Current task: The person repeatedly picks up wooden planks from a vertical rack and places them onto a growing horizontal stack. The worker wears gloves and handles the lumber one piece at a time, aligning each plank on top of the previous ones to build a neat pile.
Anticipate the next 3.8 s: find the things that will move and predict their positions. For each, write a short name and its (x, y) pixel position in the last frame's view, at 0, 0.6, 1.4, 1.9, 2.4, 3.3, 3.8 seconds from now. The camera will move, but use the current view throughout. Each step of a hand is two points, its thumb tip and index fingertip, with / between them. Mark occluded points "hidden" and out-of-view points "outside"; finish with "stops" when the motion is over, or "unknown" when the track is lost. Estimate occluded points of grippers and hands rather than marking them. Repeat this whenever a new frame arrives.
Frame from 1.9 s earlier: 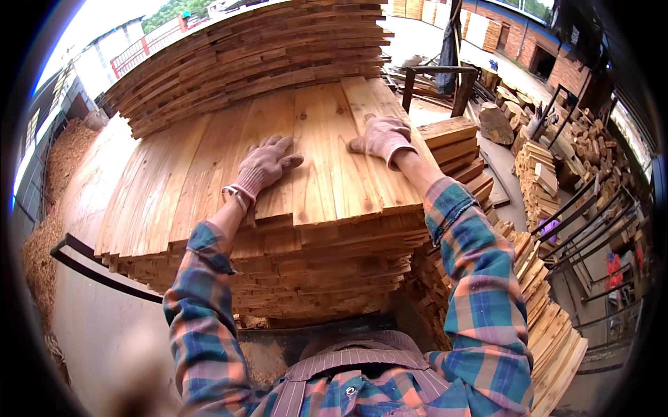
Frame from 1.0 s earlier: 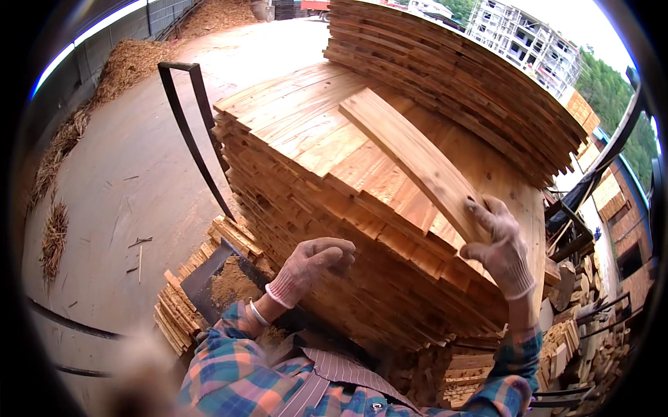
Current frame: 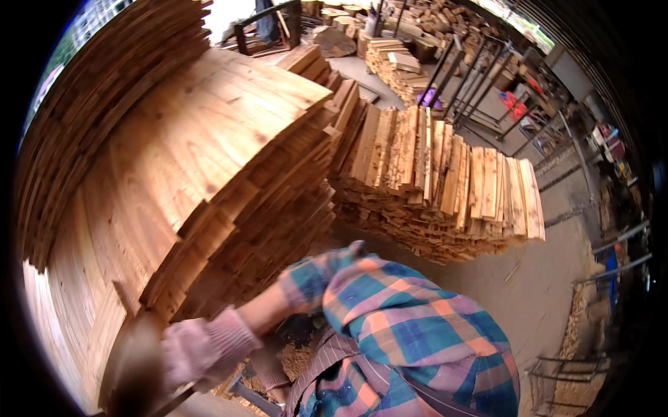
narrow yellowish wooden plank: (428, 154) (428, 154) (433, 159) (249, 27) (61, 248) (75, 216) (75, 216)
left hand: (262, 333)/(263, 327) (392, 215)/(383, 211) (419, 212)/(412, 196) (175, 271)/(116, 243) (111, 295)/(88, 283) (95, 307)/(76, 289) (359, 161)/(339, 163)
right hand: (205, 385)/(171, 385) (417, 219)/(436, 209) (432, 192)/(421, 199) (315, 74)/(291, 51) (81, 231)/(71, 217) (286, 36)/(275, 11) (389, 164)/(390, 152)

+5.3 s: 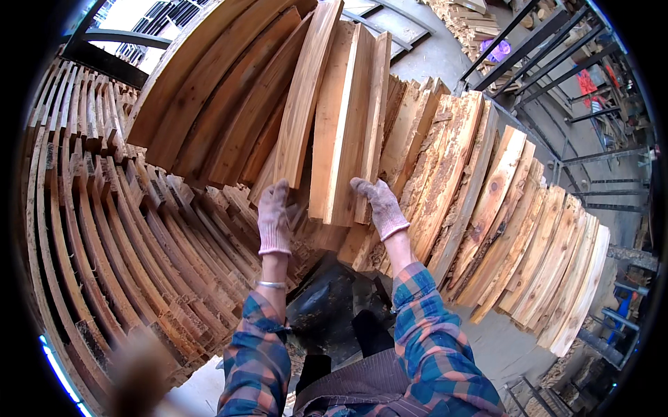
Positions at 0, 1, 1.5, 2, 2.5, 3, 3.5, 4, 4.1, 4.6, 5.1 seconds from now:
bundle of smooth wooden planks: (339, 120) (328, 252) (367, 333) hidden (93, 397) (94, 393) (85, 374) (92, 398) stops
light tan wooden plank: (376, 125) (378, 233) (210, 387) hidden (66, 356) (89, 376) (91, 370) (95, 378) stops
orange-brown grained wooden plank: (308, 94) (309, 229) (356, 315) hidden hidden hidden hidden hidden (82, 378) (67, 361) (80, 368)
left hand: (280, 186)/(283, 183) (296, 286)/(310, 275) (349, 408)/(314, 325) unknown
right hand: (360, 186)/(356, 181) (373, 320)/(365, 304) (406, 333)/(386, 320) unknown

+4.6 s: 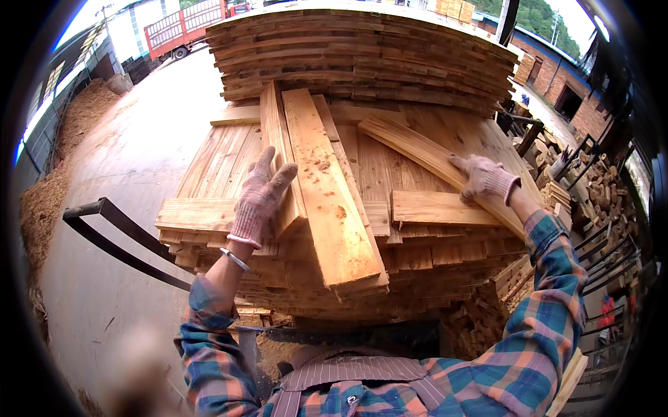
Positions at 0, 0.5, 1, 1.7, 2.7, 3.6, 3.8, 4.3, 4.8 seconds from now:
bundle of smooth wooden planks: (329, 188) (329, 188) (329, 188) (317, 188) (330, 180) (264, 192) (244, 191) (225, 180) (220, 175)
orange-brown grained wooden plank: (444, 167) (434, 185) (395, 186) (395, 186) (395, 186) (365, 186) (323, 184) (298, 179) (283, 164)
thick tan wooden plank: (279, 156) (245, 149) (418, 132) (457, 139) (447, 122) (459, 122) stops
left hand: (293, 167)/(266, 152) (233, 138)/(231, 133) (434, 117)/(392, 96) (322, 168)/(297, 126) (313, 177)/(287, 131) (227, 169)/(203, 136) (219, 160)/(207, 154) (203, 147)/(201, 137) (206, 145)/(205, 138)
right hand: (456, 192)/(451, 148) (451, 211)/(442, 176) (435, 106)/(411, 110) (468, 156)/(461, 137) (457, 130)/(445, 116) (369, 164)/(362, 150) (331, 159)/(335, 146) (300, 153)/(307, 145) (251, 171)/(263, 140)

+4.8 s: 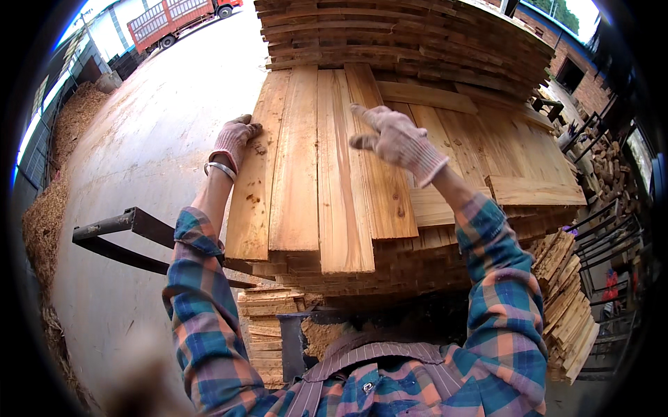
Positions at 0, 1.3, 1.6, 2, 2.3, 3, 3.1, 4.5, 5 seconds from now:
bundle of smooth wooden planks: (305, 162) (317, 127) stops
bundle of sawdust-covered planks: hidden (555, 257) (555, 257) (555, 257) (555, 257) (559, 256) (559, 256) (557, 252) (543, 266)
left hand: (261, 125)/(252, 117) (234, 113)/(224, 103) unknown
right hand: (357, 156)/(356, 120) (317, 221)/(324, 177) (342, 254)/(346, 219) (496, 313)/(503, 302) (532, 297)/(541, 302) (537, 281)/(547, 281) (538, 280)/(547, 280) (546, 278)/(537, 280) (538, 297)/(525, 295)

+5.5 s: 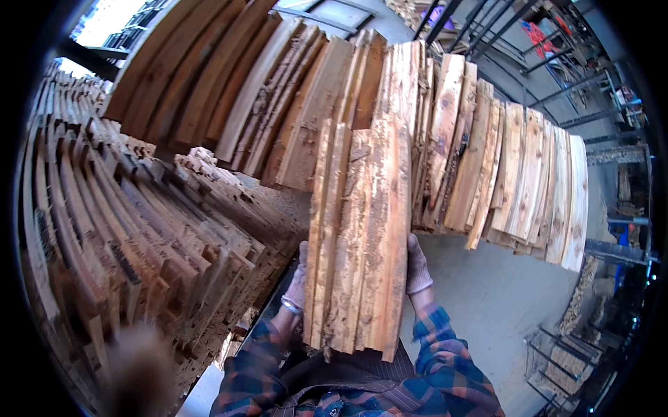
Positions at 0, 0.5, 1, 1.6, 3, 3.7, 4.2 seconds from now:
bundle of sawdust-covered planks: (359, 238) (329, 350) hidden hidden (82, 375) hidden hidden
left hand: (303, 255)/(321, 246) (240, 320)/(295, 299) unknown
right hand: (417, 237)/(386, 237) (386, 317)/(359, 298) unknown

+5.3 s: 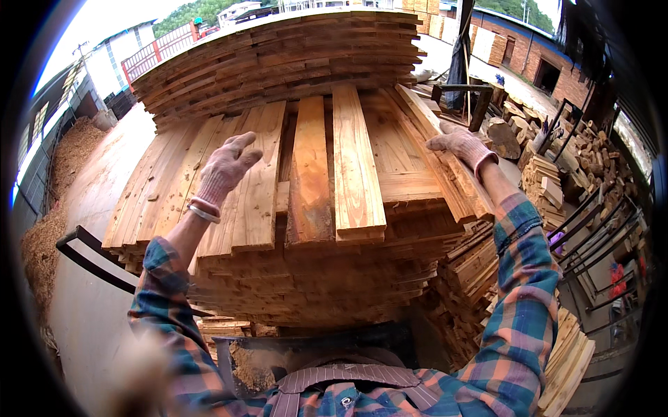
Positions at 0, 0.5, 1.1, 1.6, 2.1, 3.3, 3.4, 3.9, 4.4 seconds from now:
bundle of sawdust-covered planks: (277, 177) (285, 178) (290, 174) (296, 167) stops
pale grained wooden plank: (355, 158) (355, 158) (355, 158) (345, 154) (221, 289) (435, 164) (424, 157) (441, 153) (441, 153)
left hand: (259, 151)/(251, 135) (259, 176)/(248, 159) (262, 177)/(248, 162) (226, 193)/(229, 162) (200, 294)/(177, 258) (270, 244)/(248, 209) (262, 240)/(243, 208) (236, 218)/(233, 192) (370, 318)/(376, 291)
right hand: (428, 145)/(439, 129) (379, 136)/(366, 139) (395, 140)/(396, 129) (334, 143)/(348, 127) (253, 293)/(244, 269) (416, 137)/(412, 123) (410, 132)/(406, 121) (378, 197)/(380, 192) (417, 313)/(424, 296)

